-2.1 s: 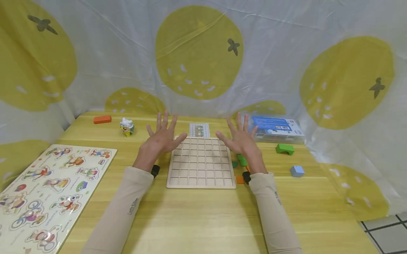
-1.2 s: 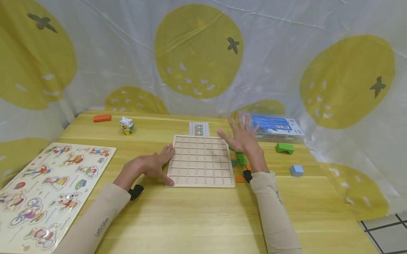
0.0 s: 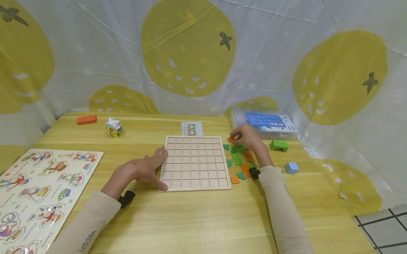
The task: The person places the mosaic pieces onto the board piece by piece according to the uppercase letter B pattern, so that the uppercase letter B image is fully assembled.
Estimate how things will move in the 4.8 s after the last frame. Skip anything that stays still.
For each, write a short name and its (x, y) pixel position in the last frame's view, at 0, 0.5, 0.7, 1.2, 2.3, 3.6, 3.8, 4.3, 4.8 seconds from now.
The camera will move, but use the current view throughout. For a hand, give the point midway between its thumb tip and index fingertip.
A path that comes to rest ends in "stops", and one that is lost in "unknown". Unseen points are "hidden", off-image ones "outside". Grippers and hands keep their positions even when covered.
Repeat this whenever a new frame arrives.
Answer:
orange square tile: (231, 140) (229, 146) (229, 147) (228, 148) (188, 143) (186, 146) stops
right hand: (228, 140) (227, 145) (226, 147) (225, 149) (185, 142) (207, 139) (225, 143) (238, 151) (238, 152)

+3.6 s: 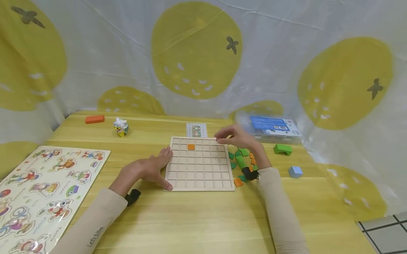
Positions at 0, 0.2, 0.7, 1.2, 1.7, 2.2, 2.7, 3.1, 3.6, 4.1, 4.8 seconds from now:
light green square tile: (244, 152) (244, 152) (244, 152) (244, 153) (244, 153) (244, 153) (219, 146) (201, 148) stops
right hand: (212, 140) (230, 145) (242, 153) (242, 154) (243, 155) (243, 153) (217, 145) (199, 146) (197, 146) (209, 146) (228, 157)

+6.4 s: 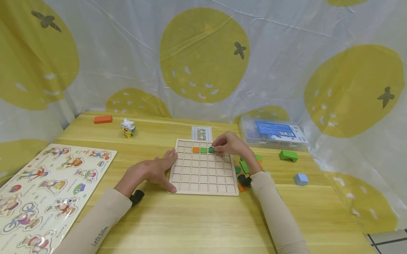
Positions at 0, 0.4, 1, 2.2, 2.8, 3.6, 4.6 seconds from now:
light green square tile: (258, 157) (258, 157) hidden (259, 157) (231, 151) (196, 156) (196, 155)
right hand: (210, 149) (209, 149) (214, 148) (257, 158) (227, 150) (194, 154) (198, 159)

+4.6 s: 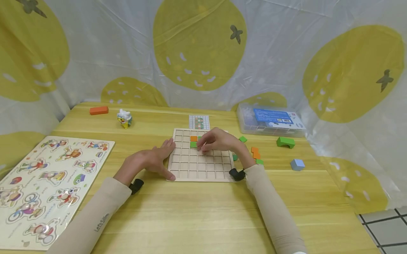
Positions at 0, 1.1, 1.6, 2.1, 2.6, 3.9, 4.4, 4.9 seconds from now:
orange square tile: (255, 150) (255, 150) (239, 144) (210, 145) stops
orange square tile: (256, 155) (256, 155) (256, 155) (256, 155) (256, 155) (256, 157) (255, 158) (204, 147)
right hand: (196, 148) (252, 151) (236, 143) (207, 142) (207, 143) (252, 157) (251, 158) (201, 146)

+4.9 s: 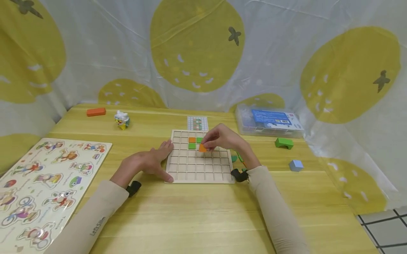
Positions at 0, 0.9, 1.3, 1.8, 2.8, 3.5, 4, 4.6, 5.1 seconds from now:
orange square tile: (203, 148) (192, 153) stops
light green square tile: (240, 152) (240, 152) (240, 152) (240, 152) (223, 151) (200, 152) stops
right hand: (199, 147) (190, 148) (220, 144) (237, 152) (219, 148) (197, 150) (203, 146) (236, 145) (237, 150)

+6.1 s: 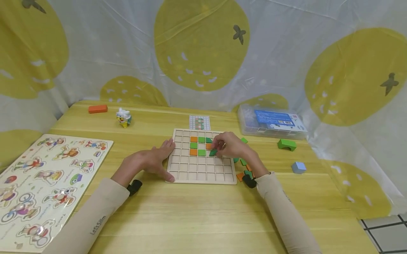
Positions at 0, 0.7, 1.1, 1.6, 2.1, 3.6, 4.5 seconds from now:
light green square tile: (244, 162) (244, 162) (244, 162) (244, 162) (244, 161) (193, 159) (193, 159)
right hand: (211, 153) (210, 148) (210, 152) (233, 151) (242, 161) (190, 157) (230, 147)

